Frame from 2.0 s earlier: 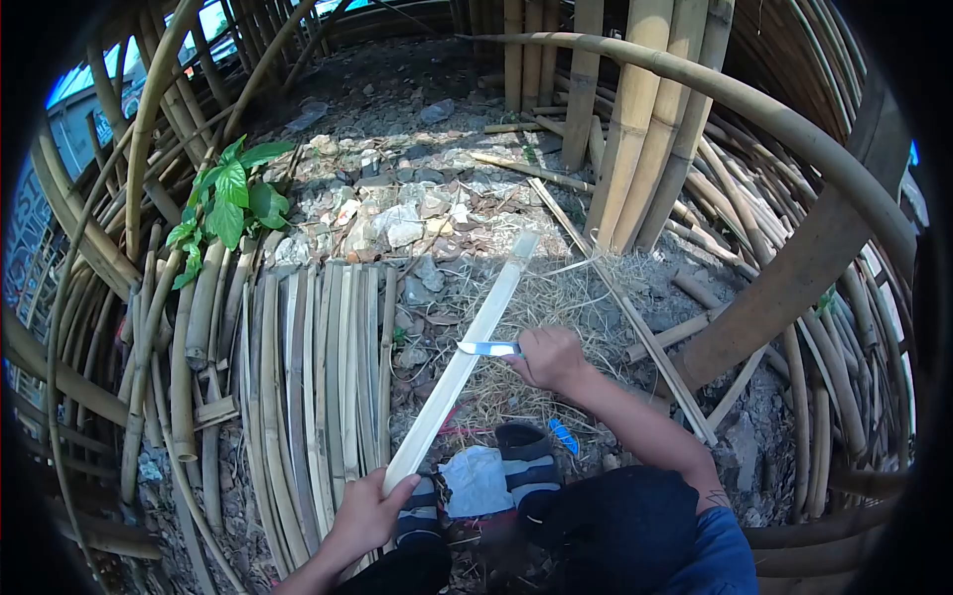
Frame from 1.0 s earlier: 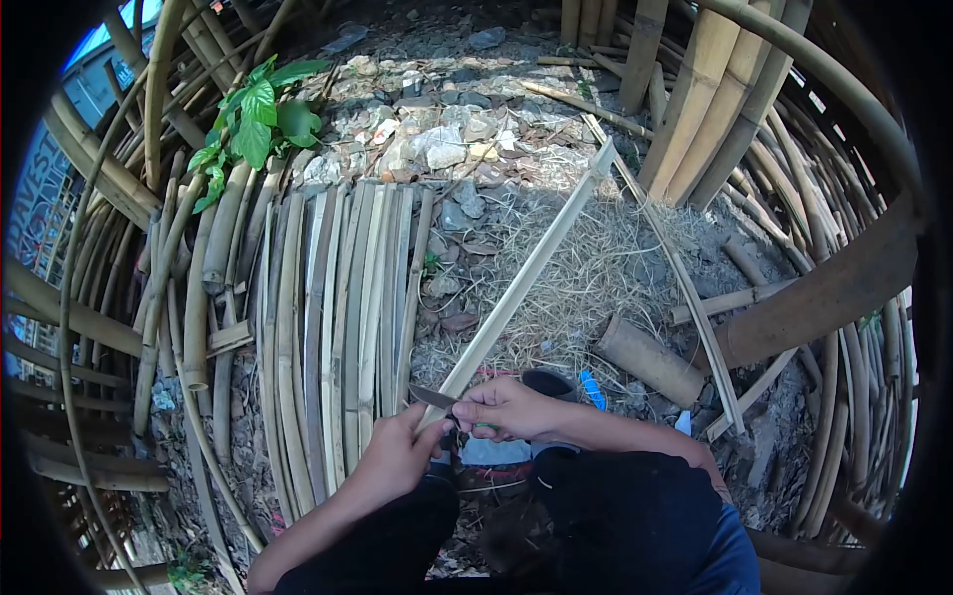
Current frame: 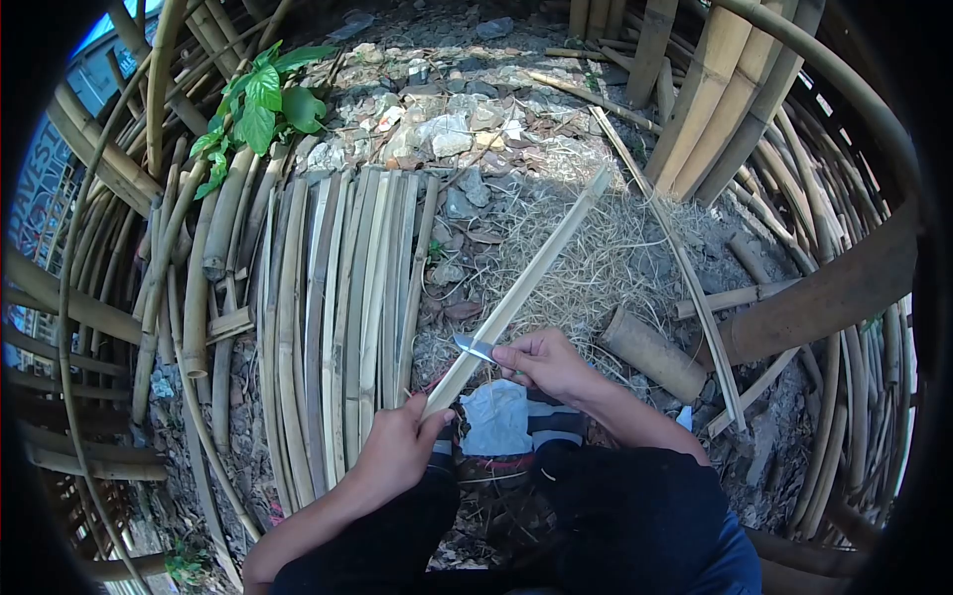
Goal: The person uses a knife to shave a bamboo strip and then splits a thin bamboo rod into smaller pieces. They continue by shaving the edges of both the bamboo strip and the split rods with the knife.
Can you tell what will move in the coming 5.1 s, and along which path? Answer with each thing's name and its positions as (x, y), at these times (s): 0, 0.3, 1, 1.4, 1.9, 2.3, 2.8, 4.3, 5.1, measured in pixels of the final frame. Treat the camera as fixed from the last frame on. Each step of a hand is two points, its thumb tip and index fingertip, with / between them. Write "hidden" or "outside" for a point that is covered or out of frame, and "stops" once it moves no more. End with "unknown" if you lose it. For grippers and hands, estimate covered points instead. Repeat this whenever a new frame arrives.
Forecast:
knife with green handle: (490, 354) (527, 301) (465, 377) (502, 324) (473, 365) (479, 354) (552, 277) (593, 254) (607, 258)
left hand: (449, 413)/(430, 424) (445, 419)/(424, 433) (439, 413)/(425, 417) (428, 411)/(415, 420) (427, 409)/(417, 411) (425, 406)/(407, 417) (413, 413)/(403, 419) (420, 422)/(403, 434) (420, 414)/(404, 424)
right hand: (492, 348)/(499, 371) (533, 298)/(535, 322) (469, 376)/(482, 402) (508, 320)/(514, 347) (475, 365)/(485, 391) (483, 350)/(489, 372) (545, 282)/(547, 309) (577, 275)/(580, 297) (599, 268)/(615, 284)

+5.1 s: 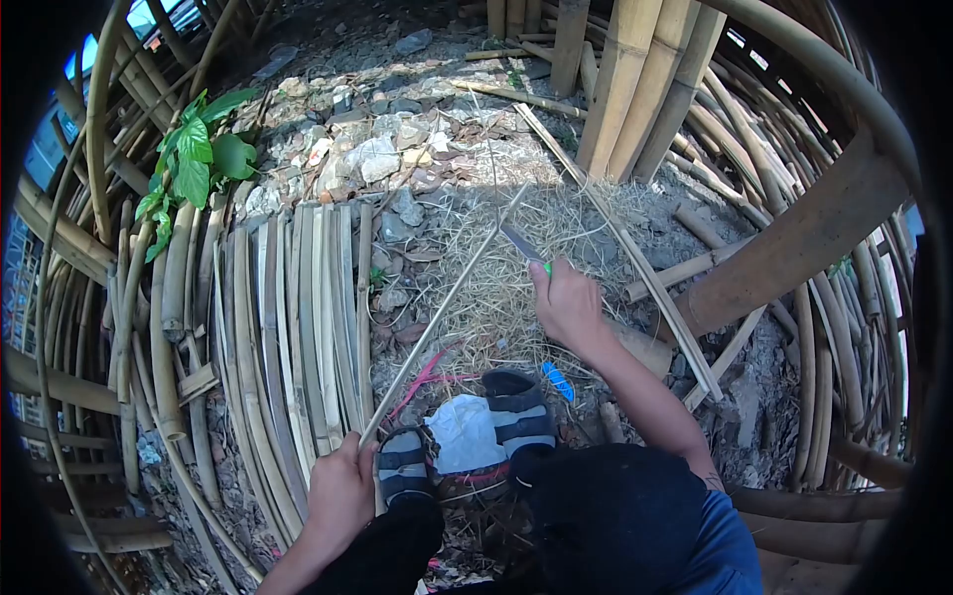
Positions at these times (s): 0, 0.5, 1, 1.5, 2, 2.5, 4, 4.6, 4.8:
pale flat bamboo strip: (436, 317) (423, 315) (438, 314) (431, 317) (434, 324) (423, 332) (423, 378) (395, 385) (397, 379)
knife with green handle: (536, 259) (595, 186) (496, 254) (455, 343) (437, 382) (430, 380) (458, 357) (447, 380) (424, 406)
left hand: (372, 447)/(360, 459) (365, 447)/(354, 457) (377, 446)/(366, 459) (373, 447)/(364, 459) (383, 449)/(378, 464) (386, 444)/(382, 461) (343, 410)/(396, 435) (378, 421)/(390, 430) (381, 417)/(394, 423)
right hand: (528, 270)/(550, 283) (591, 195)/(604, 218) (491, 289)/(520, 282) (462, 343)/(496, 327) (445, 396)/(479, 383) (430, 394)/(468, 383) (420, 383)/(423, 391) (440, 385)/(443, 404) (423, 408)/(437, 422)

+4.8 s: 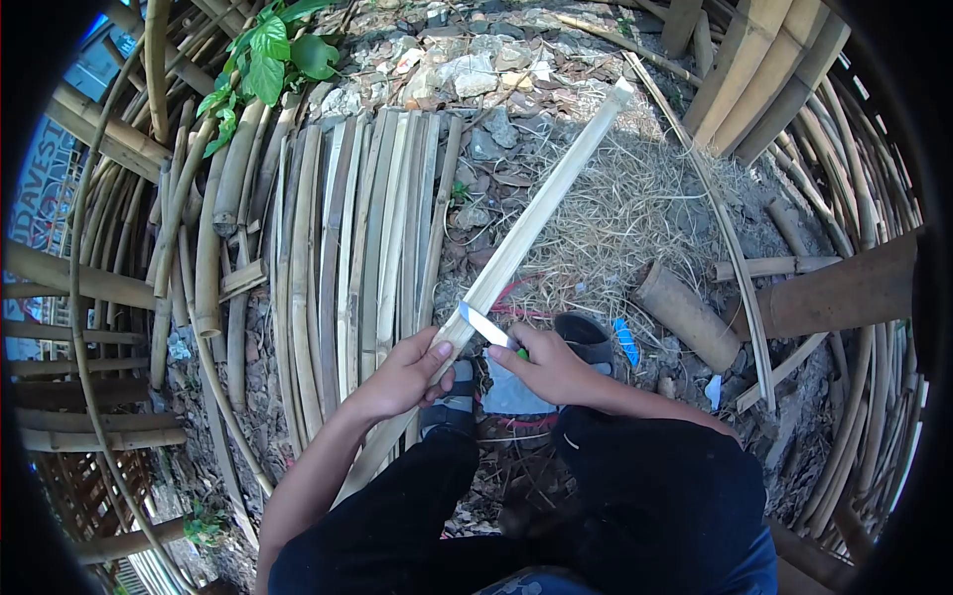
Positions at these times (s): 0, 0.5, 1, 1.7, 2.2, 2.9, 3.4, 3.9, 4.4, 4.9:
pale flat bamboo strip: (476, 302) (500, 288) (494, 289) (492, 281) (489, 278) (479, 270) (439, 250) (440, 238) (502, 257) (512, 268)
knife with green handle: (499, 338) (485, 332) (485, 337) (541, 250) (488, 325) (542, 281) (529, 299) (534, 322) (496, 327) (489, 342)
left hand: (450, 342)/(461, 351) (467, 346)/(469, 351) (458, 350)/(450, 365) (450, 357)/(440, 367) (450, 356)/(443, 356) (440, 347)/(434, 361) (414, 319)/(419, 333) (415, 308)/(424, 322) (456, 333)/(465, 345) (460, 344)/(468, 359)
right hand: (498, 340)/(508, 358) (491, 338)/(515, 331) (489, 342)/(512, 342) (541, 270)/(554, 289) (487, 337)/(518, 333) (548, 292)/(560, 301) (519, 334)/(532, 309) (524, 334)/(552, 341) (493, 340)/(529, 335) (486, 356)/(525, 347)

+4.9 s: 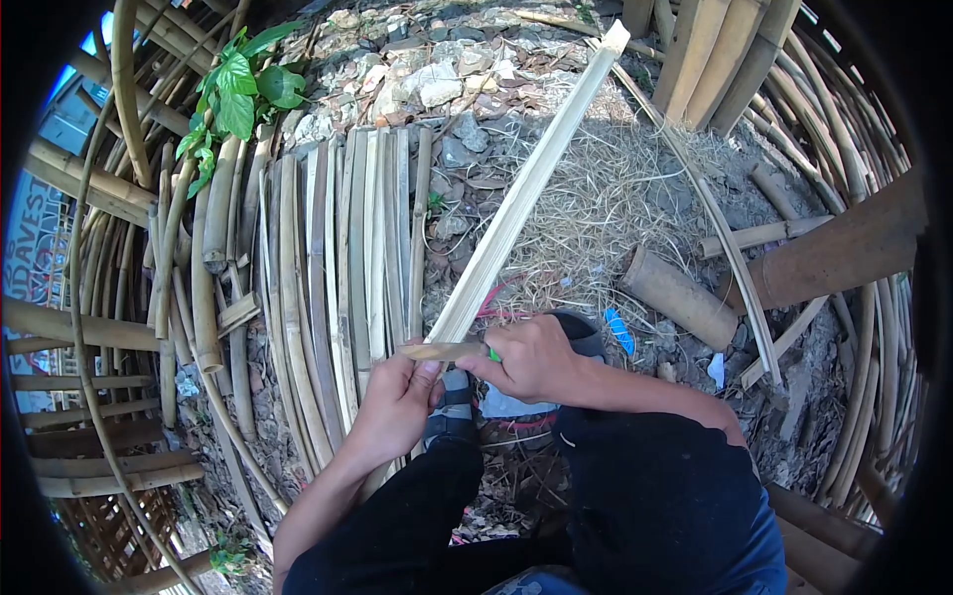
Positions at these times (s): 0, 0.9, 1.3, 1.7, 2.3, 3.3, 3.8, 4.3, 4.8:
pale flat bamboo strip: (478, 275) (476, 266) (492, 287) (496, 272) (492, 254) (513, 258) (508, 261) stops
knife with green handle: (465, 351) (483, 327) (595, 176) (488, 340) (528, 256) (548, 246) (531, 271) (561, 230) (586, 180)
left hand: (435, 357)/(446, 369) (436, 353)/(445, 357) (428, 380)/(437, 392) (435, 366)/(447, 380) (422, 362)/(436, 395) (430, 371)/(438, 411) stops
right hand: (461, 365)/(503, 352) (474, 343)/(521, 326) (592, 194)/(612, 231) (489, 351)/(525, 345) (525, 276)/(561, 289) (552, 257)/(582, 279) (526, 286)/(569, 295) (559, 238)/(589, 263) (590, 189)/(612, 222)

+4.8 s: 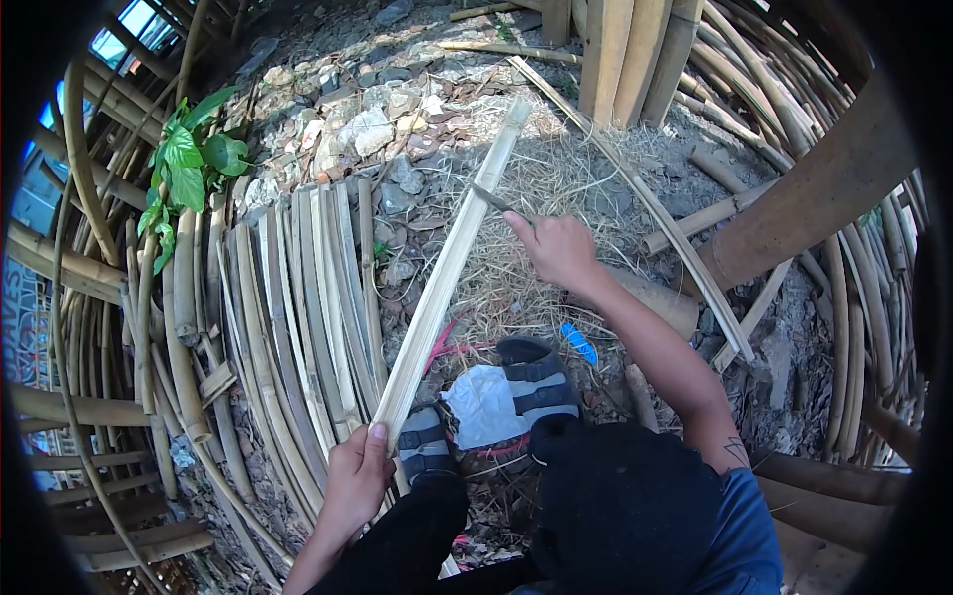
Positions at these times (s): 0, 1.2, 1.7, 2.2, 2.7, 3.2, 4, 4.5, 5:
pale flat bamboo strip: (432, 308) (446, 313) (445, 313) (442, 310) (436, 306) (448, 306) (425, 302) (421, 307) (406, 305)
knife with green handle: (506, 208) (533, 181) (551, 162) (561, 165) (480, 287) (443, 378) (409, 403) (438, 306) (418, 346)
left hand: (379, 423)/(391, 452) (385, 432)/(394, 462) (387, 433)/(394, 464) (380, 435)/(390, 465) (375, 432)/(391, 459) (378, 427)/(399, 458) (393, 410)/(393, 406) (390, 414)/(392, 423) (383, 404)/(392, 415)
right hand: (509, 217)/(541, 243) (539, 184)/(571, 218) (548, 166)/(576, 199) (558, 171)/(591, 189) (481, 305)/(510, 309) (446, 381)/(461, 406) (409, 408)/(437, 391) (428, 336)/(461, 336) (417, 361)/(448, 356)

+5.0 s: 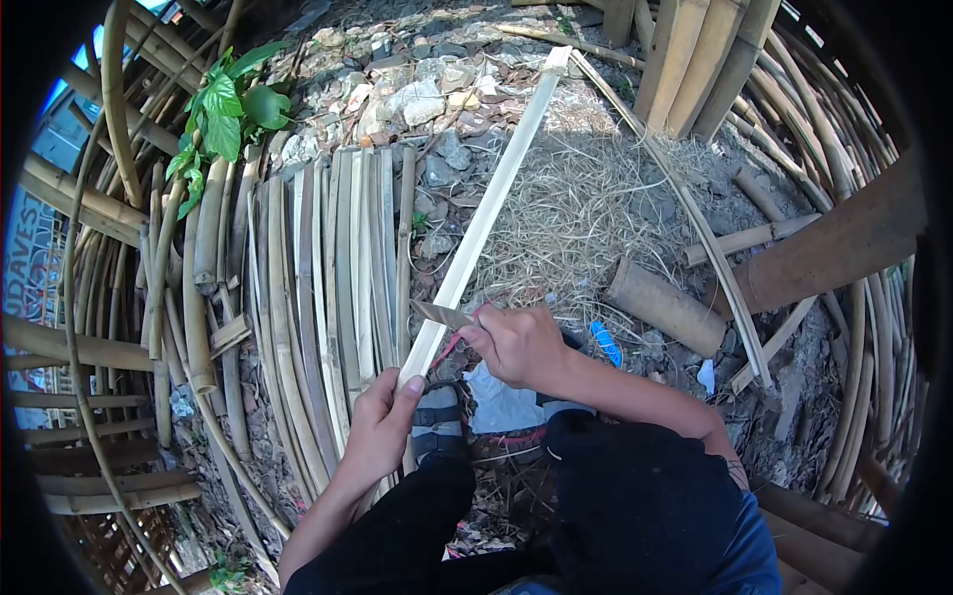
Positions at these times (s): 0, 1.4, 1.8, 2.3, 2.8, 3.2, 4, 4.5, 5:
pale flat bamboo strip: (456, 278) (434, 284) (441, 283) (432, 284) (447, 290) (464, 287) (469, 287) (473, 293) (468, 287)
knife with green handle: (462, 321) (456, 370) (462, 374) (456, 374) (460, 375) (463, 368) (457, 368) (474, 334) (481, 308)
left hand: (417, 377)/(423, 389) (408, 375)/(410, 369) (413, 374)/(419, 377) (406, 373)/(413, 375) (416, 376)/(423, 381) (419, 379)/(421, 372) (430, 382)/(424, 354) (432, 392)/(428, 365) (426, 395)/(420, 369)
right hand: (459, 337)/(490, 336) (453, 381)/(486, 357) (455, 389)/(495, 370) (458, 392)/(501, 364) (456, 388)/(503, 369) (455, 383)/(498, 362) (444, 387)/(488, 372) (457, 355)/(499, 354) (463, 342)/(507, 344)

